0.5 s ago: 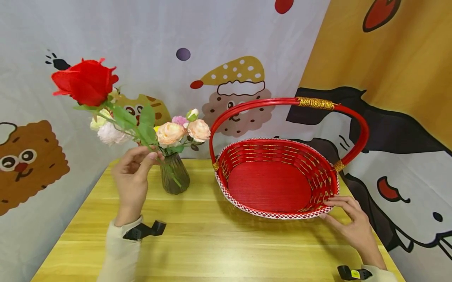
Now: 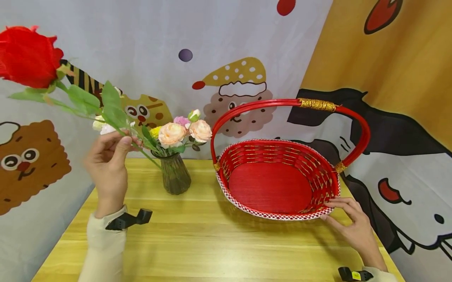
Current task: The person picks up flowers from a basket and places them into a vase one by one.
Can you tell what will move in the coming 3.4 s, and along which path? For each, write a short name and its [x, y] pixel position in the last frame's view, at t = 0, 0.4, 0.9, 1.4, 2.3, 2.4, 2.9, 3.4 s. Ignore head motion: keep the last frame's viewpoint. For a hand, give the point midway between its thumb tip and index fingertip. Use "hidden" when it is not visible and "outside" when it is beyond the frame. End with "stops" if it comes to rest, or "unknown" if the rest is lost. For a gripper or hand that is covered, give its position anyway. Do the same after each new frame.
red rose with leafy stem: [46, 72] [31, 64] [50, 72] [90, 96] [107, 118] [109, 118] [120, 136] [137, 143]
left hand: [129, 135] [117, 120] [130, 124] [145, 135] [154, 145] [156, 146] [159, 153] [159, 159]

